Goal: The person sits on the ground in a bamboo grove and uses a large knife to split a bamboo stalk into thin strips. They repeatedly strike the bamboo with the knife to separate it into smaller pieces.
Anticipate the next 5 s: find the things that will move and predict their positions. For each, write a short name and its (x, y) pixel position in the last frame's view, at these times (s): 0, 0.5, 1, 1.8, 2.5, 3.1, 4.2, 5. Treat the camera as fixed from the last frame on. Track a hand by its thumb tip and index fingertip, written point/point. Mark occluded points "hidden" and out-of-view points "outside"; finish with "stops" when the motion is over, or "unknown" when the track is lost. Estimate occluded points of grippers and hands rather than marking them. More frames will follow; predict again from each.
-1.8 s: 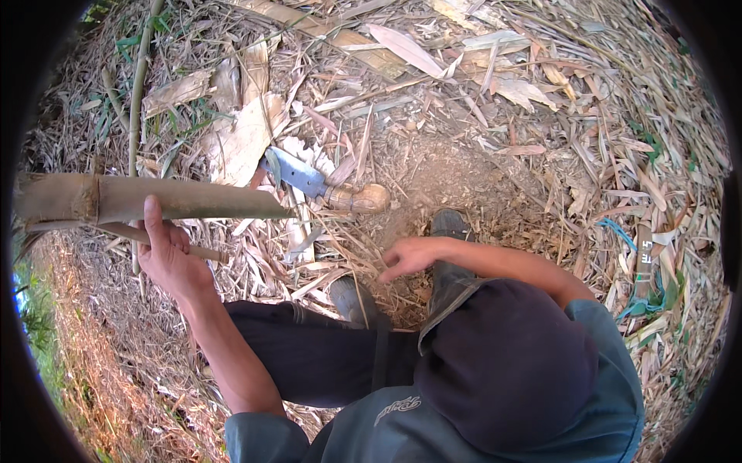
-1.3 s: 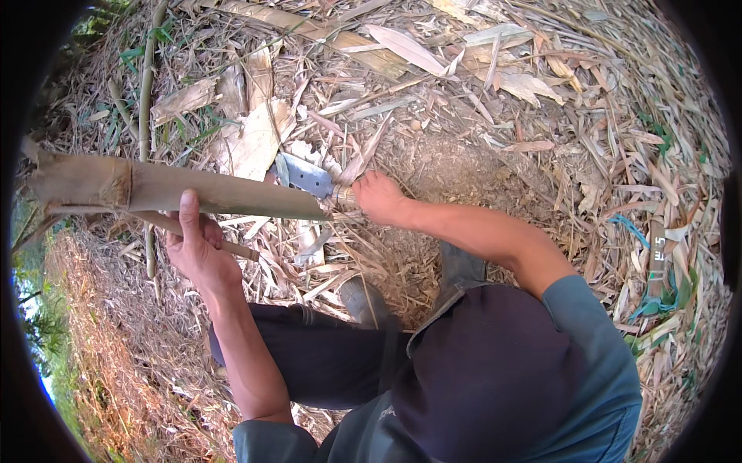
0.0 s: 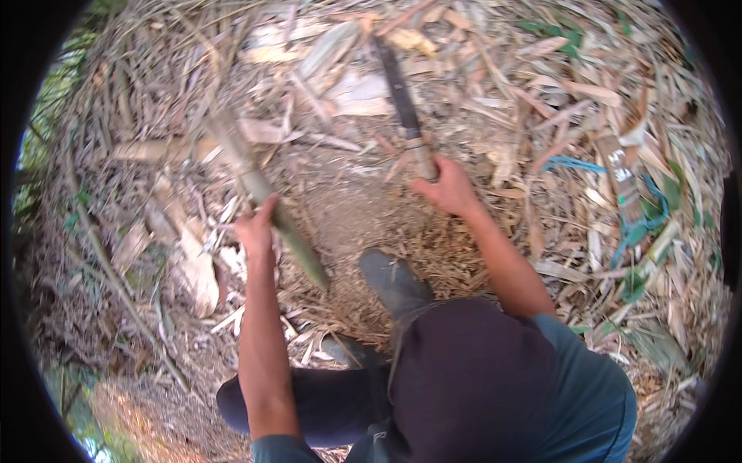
large knife with holes in blade: (407, 113) (407, 116) (408, 110) (384, 111) (370, 116) (311, 191) (338, 257) (351, 232)
thick bamboo section with pointed end: (267, 199) (239, 184) (168, 234) (122, 268) hidden hidden hidden hidden
thin bamboo strip: (215, 231) (218, 192) (170, 271) (128, 309) (254, 155) (281, 256) (319, 309) (285, 300)
left hand: (274, 199)/(264, 206) (246, 182)/(232, 192) (147, 222)/(153, 237) (93, 260)/(102, 270) (291, 225)/(296, 218) (258, 267)/(251, 250) (324, 359)/(330, 360) (271, 345)/(279, 342)
right hand: (414, 183)/(422, 166) (417, 183)/(423, 164) (416, 184)/(421, 164) (419, 182)/(421, 163) (424, 174)/(429, 159) (417, 222)/(420, 213) (414, 243)/(421, 230) (434, 227)/(442, 216)

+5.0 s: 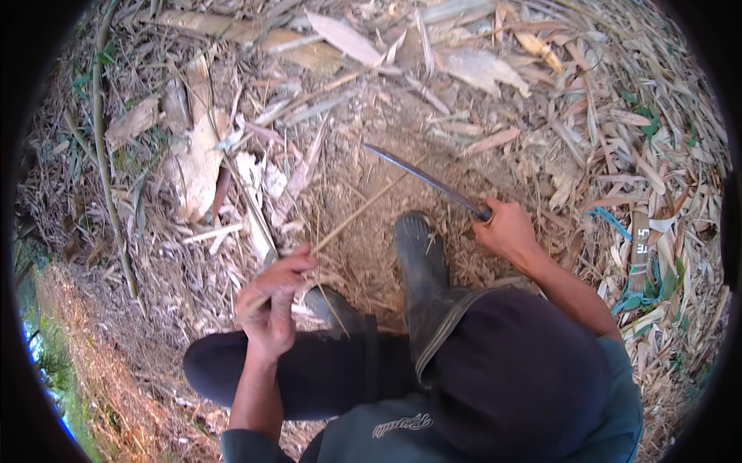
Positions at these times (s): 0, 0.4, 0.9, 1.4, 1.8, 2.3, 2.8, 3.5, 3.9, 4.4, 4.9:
large knife with holes in blade: (443, 189) (459, 173) (484, 157) (465, 166) (465, 172) (496, 153) (609, 182) hidden hidden (453, 182) (468, 187)
thin bamboo strip: (330, 235) (308, 222) (270, 195) (276, 219) (279, 225) (281, 226) (285, 219) hidden hidden (295, 223) (281, 259)
left hand: (293, 285)/(303, 284) (258, 249)/(267, 239) (254, 194)/(273, 180) (252, 220)/(266, 208) (257, 229)/(271, 219) (259, 234)/(272, 222) (257, 223)/(271, 214) (312, 141)/(306, 135) (305, 136)/(300, 135) (283, 220)/(292, 225) (278, 269)/(273, 258)
right hand: (480, 219)/(488, 212) (490, 214)/(498, 211) (490, 222)/(493, 216) (479, 227)/(483, 224) (476, 228)/(481, 224) (493, 216)/(496, 207) (507, 219)/(507, 204) (335, 215)/(339, 204) (342, 216)/(346, 206) (469, 233)/(476, 225) (485, 242)/(491, 240)

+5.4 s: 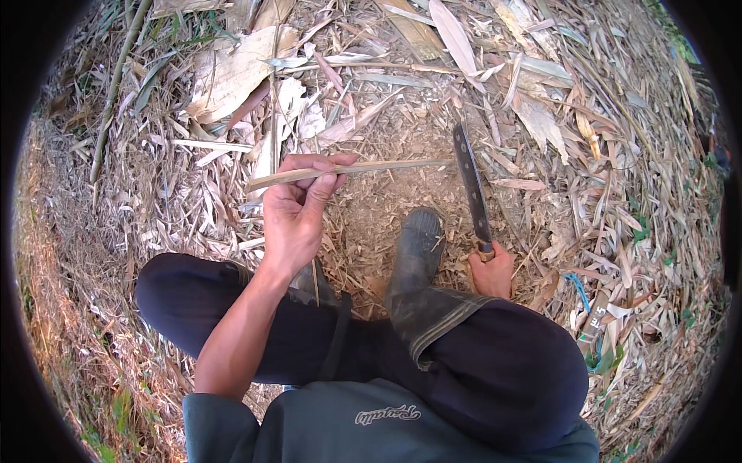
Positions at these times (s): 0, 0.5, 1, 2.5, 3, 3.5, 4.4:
large knife with holes in blade: (475, 199) (641, 227) (474, 178) (463, 202) (476, 184) (474, 181) (665, 253)
thin bamboo strip: (345, 169) (336, 165) (339, 175) (374, 191) (367, 195) (377, 176) (392, 166)
left hand: (330, 173)/(330, 165) (307, 169)/(308, 161) (326, 174)/(328, 174) (378, 192)/(359, 197) (391, 186)/(380, 188) (387, 175)/(381, 181) (392, 167)/(383, 182)
right hand: (475, 253)/(480, 253) (561, 227)/(569, 211) (483, 241)/(483, 237) (474, 253)/(479, 253) (487, 240)/(495, 236) (490, 237)/(497, 232) (539, 215)/(549, 192)

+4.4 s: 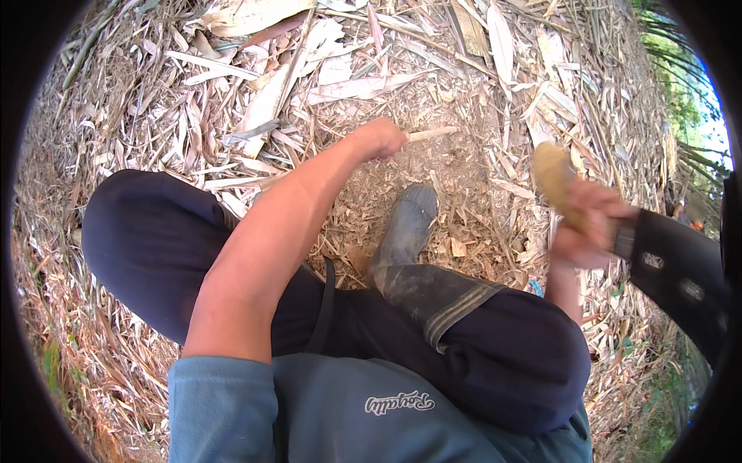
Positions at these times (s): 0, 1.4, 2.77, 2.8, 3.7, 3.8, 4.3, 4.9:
large knife with holes in blade: (655, 257) (480, 169) (462, 172) (462, 170) (670, 59) (617, 32) outside outside
thin bamboo strip: (406, 138) hidden (391, 107) (393, 104) (406, 70) (408, 66) (417, 42) (433, 53)
left hand: (407, 139)/(389, 151) (402, 149)/(390, 156) (395, 128)/(391, 131) (397, 126)/(394, 128) (497, 46)/(499, 43) (492, 54)/(493, 50) (433, 45)/(431, 49) (451, 57)/(436, 65)
right hand: (564, 211)/(573, 196) (482, 222)/(488, 223) (466, 212)/(463, 213) (465, 211)/(462, 213) (652, 131)/(631, 140) (599, 105)/(580, 113) (492, 56)/(502, 48) (508, 69)/(516, 62)

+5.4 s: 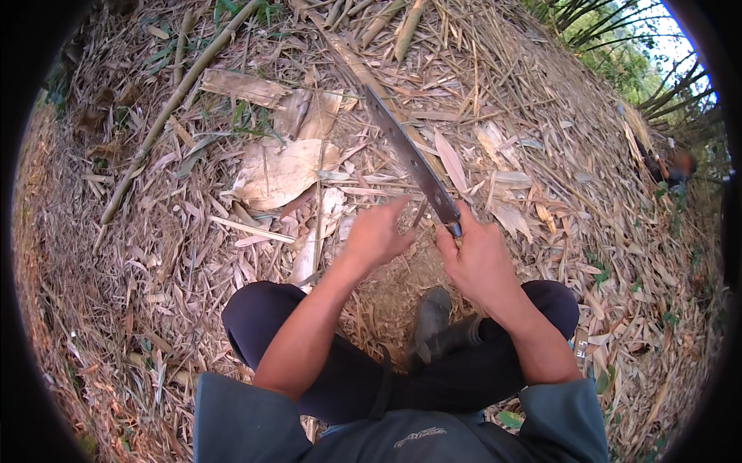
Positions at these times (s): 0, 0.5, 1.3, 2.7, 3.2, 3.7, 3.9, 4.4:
large knife with holes in blade: (417, 168) (431, 194) (442, 199) (488, 117) (452, 137) (441, 133) (442, 136) (437, 138)
thin bamboo strip: (417, 216) (415, 224) (426, 226) (401, 186) (395, 199) (391, 193) (389, 192) (395, 201)
left hand: (405, 218)/(400, 197) (498, 119)/(493, 60) (452, 129)/(435, 83) (379, 168)/(362, 192) (386, 185)/(370, 203) (390, 175)/(375, 198) (389, 171)/(374, 197) (393, 186)/(377, 208)
right hand: (444, 233)/(451, 212) (441, 236)/(452, 214) (453, 238)/(463, 218) (477, 238)/(485, 231) (470, 258)/(475, 250) (465, 239)/(469, 233) (466, 233)/(467, 223) (451, 247)/(454, 242)

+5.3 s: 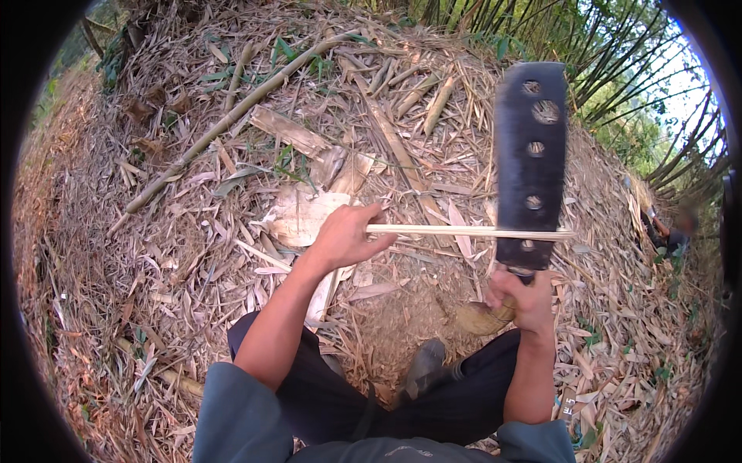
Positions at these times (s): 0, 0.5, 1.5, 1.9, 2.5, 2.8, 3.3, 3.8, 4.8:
large knife with holes in blade: (530, 191) (527, 195) (480, 195) (477, 208) (453, 209) (440, 198) (432, 200) (433, 207) (437, 297)
thin bamboo strip: (446, 230) (454, 231) (459, 224) (456, 224) (458, 210) (441, 198) (434, 194) (430, 195) hidden
left hand: (393, 235)/(374, 230) (385, 220)/(365, 237) (399, 231)/(378, 246) (399, 239)/(379, 251) (408, 254)/(382, 269) (402, 248)/(379, 266) (398, 250)/(378, 267) (402, 253)/(383, 271) (475, 254)/(470, 265)
right hand: (493, 270)/(499, 269) (494, 274)/(498, 274) (470, 263)/(473, 269) (463, 267)/(465, 270) (447, 268)/(453, 274) (438, 259)/(449, 270) (431, 261)/(440, 272) (423, 259)/(430, 270) (441, 318)/(444, 317)

